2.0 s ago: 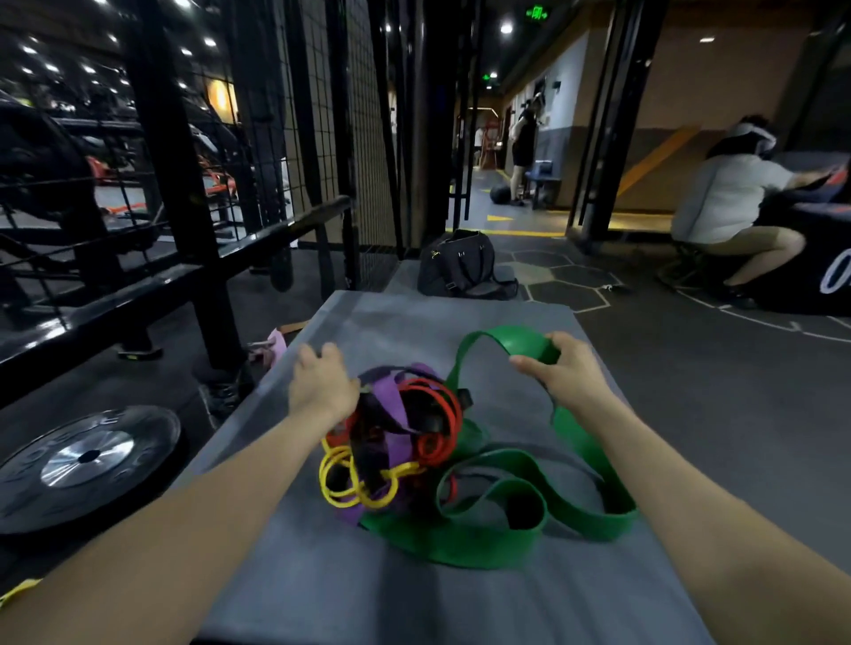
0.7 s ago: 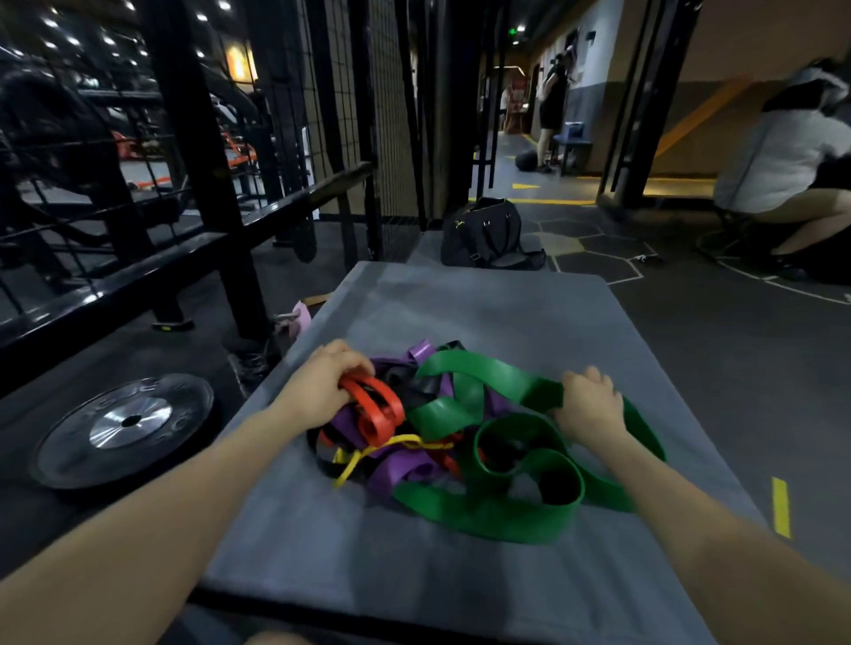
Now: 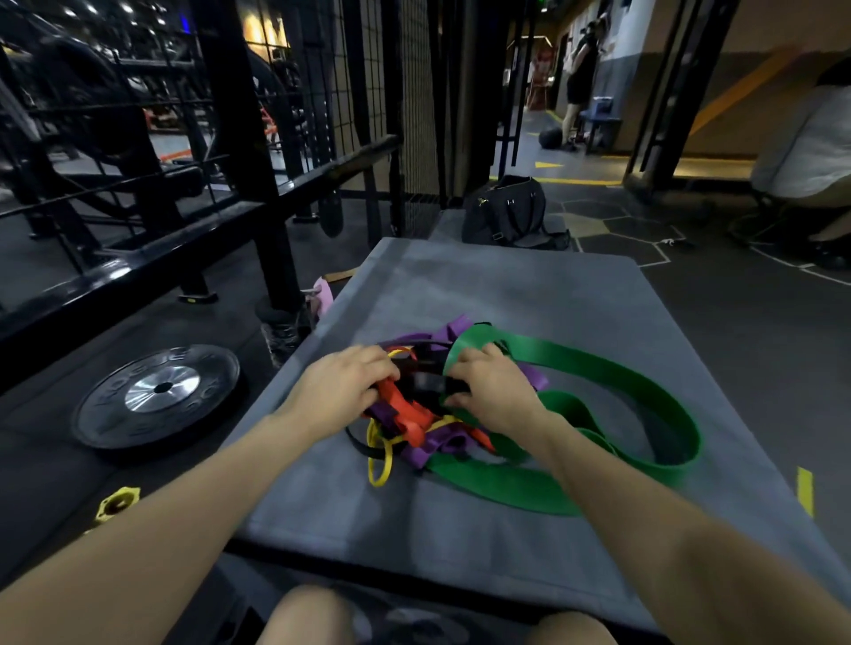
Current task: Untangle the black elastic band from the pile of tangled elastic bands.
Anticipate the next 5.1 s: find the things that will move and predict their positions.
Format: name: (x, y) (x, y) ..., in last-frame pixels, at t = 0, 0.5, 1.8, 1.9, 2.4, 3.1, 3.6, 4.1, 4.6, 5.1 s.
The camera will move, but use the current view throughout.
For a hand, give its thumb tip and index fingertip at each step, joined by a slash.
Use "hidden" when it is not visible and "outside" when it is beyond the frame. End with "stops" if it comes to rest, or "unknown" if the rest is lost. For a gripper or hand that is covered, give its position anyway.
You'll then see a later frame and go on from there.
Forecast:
wide green elastic band: (572, 426) (572, 426) (572, 426) (572, 426) (572, 426) (572, 426) (572, 426) (572, 426) (572, 426) (541, 406)
black elastic band: (425, 379) (448, 350) (445, 371) (452, 381) (441, 358) (496, 307) (458, 312) (410, 323) (446, 258) (403, 261)
thin yellow elastic band: (386, 446) (386, 446) (386, 446) (386, 446) (386, 446) (447, 342) (394, 346) stops
red elastic band: (406, 412) (386, 396) (389, 436) (386, 441) (385, 439) (383, 405) stops
left hand: (365, 399)/(392, 379) (328, 407)/(338, 399) (402, 405)/(397, 388) (400, 416)/(398, 398) (389, 413)/(383, 409) (426, 377)/(416, 349) (429, 263)/(434, 279) (370, 275)/(373, 289) (440, 303)/(412, 254) (441, 282)/(431, 276)
right hand: (443, 395)/(445, 371) (511, 315)/(517, 335) (504, 343)/(497, 337) (479, 374)/(481, 358) (446, 335)/(457, 346) (518, 274)/(524, 282) (496, 302)/(489, 289) (454, 375)/(449, 347) (474, 256)/(480, 247) (454, 320)/(460, 302)

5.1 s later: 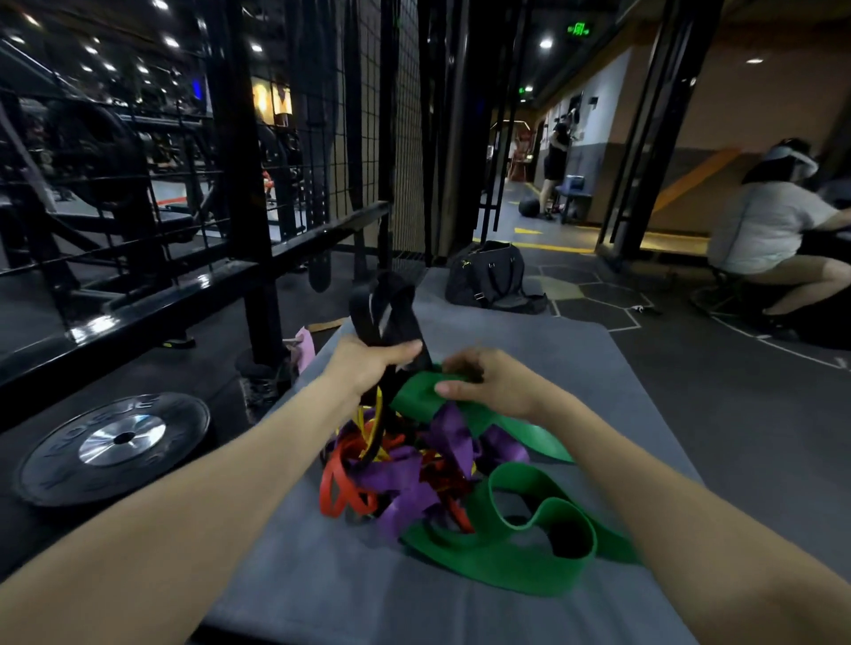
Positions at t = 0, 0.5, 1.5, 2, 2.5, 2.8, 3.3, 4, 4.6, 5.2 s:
wide green elastic band: (512, 485) (514, 476) (519, 480) (513, 496) (484, 511) (476, 514) (481, 517) (533, 480) (516, 501) (510, 526)
black elastic band: (388, 332) (342, 339) (375, 403) (374, 396) (338, 404) (336, 403) (341, 417) (392, 384) (364, 432) (331, 456)
left hand: (423, 350)/(414, 343) (363, 328)/(351, 332) (403, 385)/(384, 348) (413, 347)/(410, 366) (380, 381)/(382, 386) (352, 405)/(354, 407) (365, 425)/(354, 430) (344, 381)/(335, 374) (413, 429)/(404, 394) (394, 472)/(402, 420)
right hand: (434, 387)/(440, 368) (503, 362)/(533, 364) (491, 365)/(516, 369) (441, 384)/(475, 379) (438, 398)/(417, 354) (416, 413)/(419, 395) (406, 405)/(385, 396) (617, 365)/(608, 376) (527, 408)/(528, 404) (455, 450)/(431, 444)

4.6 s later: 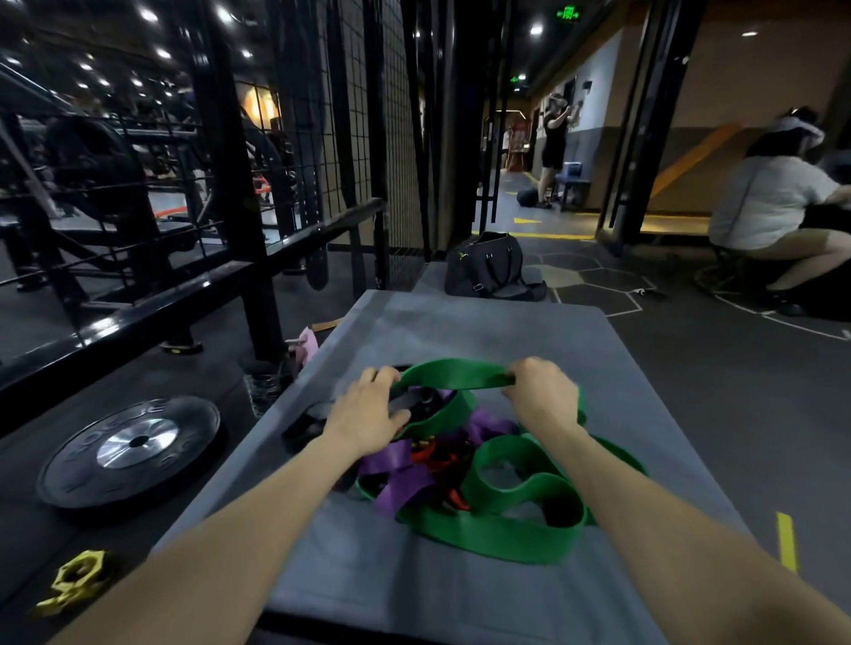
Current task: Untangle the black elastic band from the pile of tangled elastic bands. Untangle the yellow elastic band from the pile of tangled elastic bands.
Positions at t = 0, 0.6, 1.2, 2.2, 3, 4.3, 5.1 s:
wide green elastic band: (505, 472) (500, 495) (484, 507) (477, 463) (495, 416) (533, 449) (542, 448)
black elastic band: (359, 415) (334, 442) (367, 434) (399, 362) (413, 336) (425, 358) (425, 358)
left hand: (407, 411)/(397, 379) (391, 453)/(397, 404) (388, 461)/(396, 433) (376, 348)/(382, 322) (415, 275)/(426, 263) (369, 474)/(372, 460) (433, 508)/(413, 510)
right hand: (515, 386)/(517, 383) (448, 429)/(425, 425) (428, 417)/(440, 414) (446, 296)/(449, 299) (496, 253)/(501, 270) (446, 472)/(455, 447) (553, 488)/(546, 467)

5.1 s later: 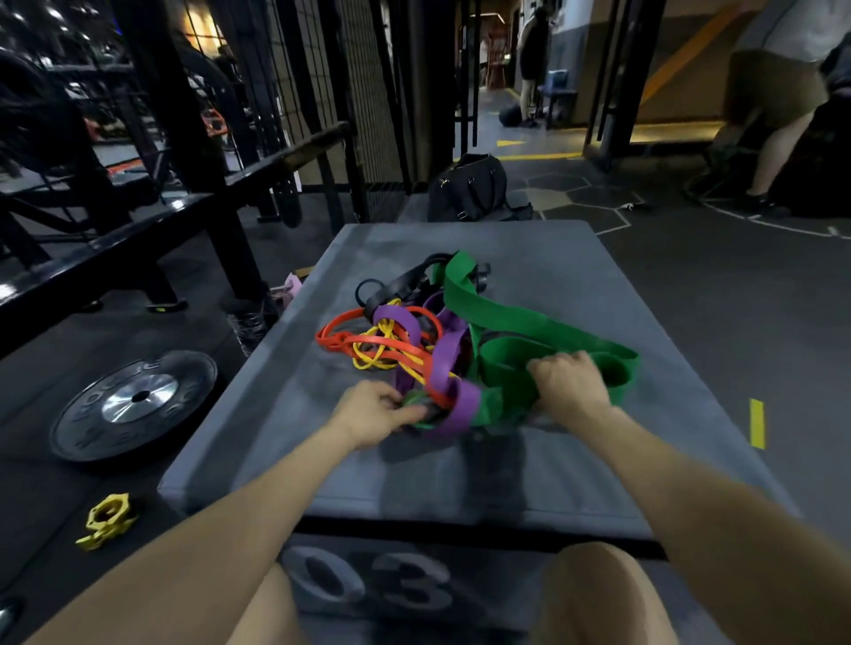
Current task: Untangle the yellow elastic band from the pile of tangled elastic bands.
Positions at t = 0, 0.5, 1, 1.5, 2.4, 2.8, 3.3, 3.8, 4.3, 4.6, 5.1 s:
wide green elastic band: (525, 352) (549, 367) stops
thin yellow elastic band: (383, 346) (383, 346) (383, 346) (388, 341) (359, 355) stops
red elastic band: (379, 346) (379, 346) (414, 347) (408, 346) (350, 347) (328, 344) (333, 351) (363, 354) (373, 366) (386, 369) (396, 366)
purple elastic band: (445, 362) (445, 362) (445, 362) (445, 362) (445, 362) (445, 362) (445, 362) (445, 362) (433, 359) (424, 356) (416, 370)
left hand: (423, 412)/(405, 416) (462, 411)/(450, 434) (446, 374)/(450, 352) (437, 368)/(424, 341) (308, 320)/(316, 320) (307, 320)/(324, 317) (339, 355)/(351, 343) (352, 342)/(328, 339) (386, 373)/(357, 357) (388, 364)/(359, 379) (334, 370)/(315, 408)
right hand: (535, 384)/(528, 367) (573, 382)/(555, 349) (481, 370)/(488, 366) (463, 361)/(480, 364) (471, 355)/(468, 351) (356, 363)/(352, 345) (374, 377)/(342, 356) (434, 342)/(423, 340) (417, 393)/(426, 376) (458, 375)/(443, 369) (497, 356)/(489, 354)

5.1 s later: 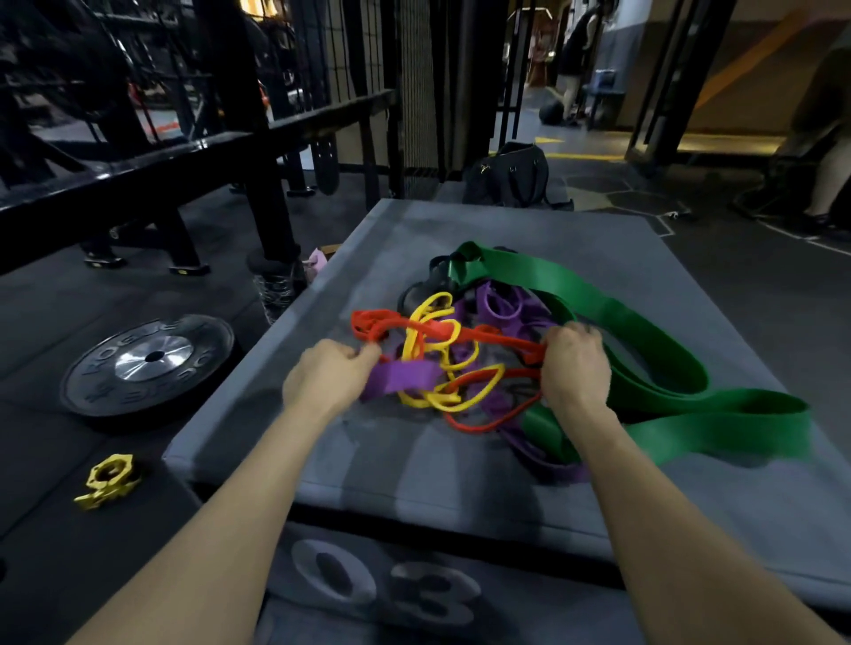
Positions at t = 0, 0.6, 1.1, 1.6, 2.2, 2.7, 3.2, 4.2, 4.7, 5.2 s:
thin yellow elastic band: (439, 352) (439, 352) (418, 341) (423, 339) (390, 333) (376, 282) (440, 211) (513, 191) (383, 264) (356, 309)
red elastic band: (452, 346) (422, 339) (431, 348) (431, 348) (431, 348) (431, 348) (431, 348) (438, 318) (346, 306) (323, 370)
purple elastic band: (479, 352) (461, 362) (508, 363) (526, 363) (480, 367) (469, 368) (486, 367) stops
left hand: (375, 344)/(351, 385) (393, 360)/(385, 344) (406, 408)/(409, 388) (409, 383)/(416, 368) (320, 295)/(324, 324) (313, 167)/(308, 202) (345, 72)/(364, 111) (401, 234)/(400, 226) (255, 163)/(255, 175) (227, 229)/(215, 226)
right hand: (564, 349)/(551, 346) (484, 343)/(460, 319) (455, 389)/(437, 367) (440, 384)/(447, 384) (514, 354)/(492, 339) (447, 345)/(453, 301) (453, 199)/(460, 218) (531, 148)/(541, 156) (437, 247)/(437, 246) (437, 254)/(440, 267)

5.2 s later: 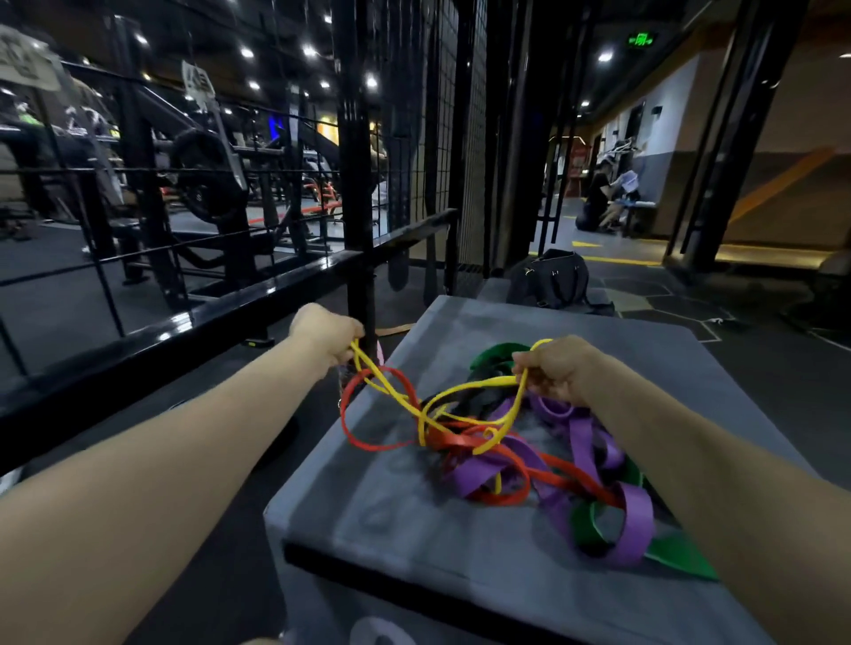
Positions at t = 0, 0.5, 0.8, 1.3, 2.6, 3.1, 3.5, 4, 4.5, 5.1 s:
thin yellow elastic band: (445, 399) (479, 423) (463, 436) (466, 444) (463, 414) (436, 425) (456, 436) (483, 449) (472, 439) (484, 445)
red elastic band: (445, 439) (445, 439) (474, 457) (415, 472) (470, 450) (458, 446) (535, 442) (507, 487) (514, 501) (502, 483)
left hand: (355, 329)/(352, 328) (424, 422)/(424, 412) (437, 458)/(415, 443) (401, 460)/(386, 465) (400, 429)/(381, 437) (379, 432)/(375, 429) unknown
right hand: (512, 358)/(517, 370) (519, 391)/(545, 404) (495, 420)/(511, 415) (441, 463)/(437, 455) (434, 453)/(428, 440) (460, 425)/(459, 426) (585, 419)/(564, 399) (569, 434)/(560, 428) (565, 465)/(562, 462) (546, 399)/(548, 397)

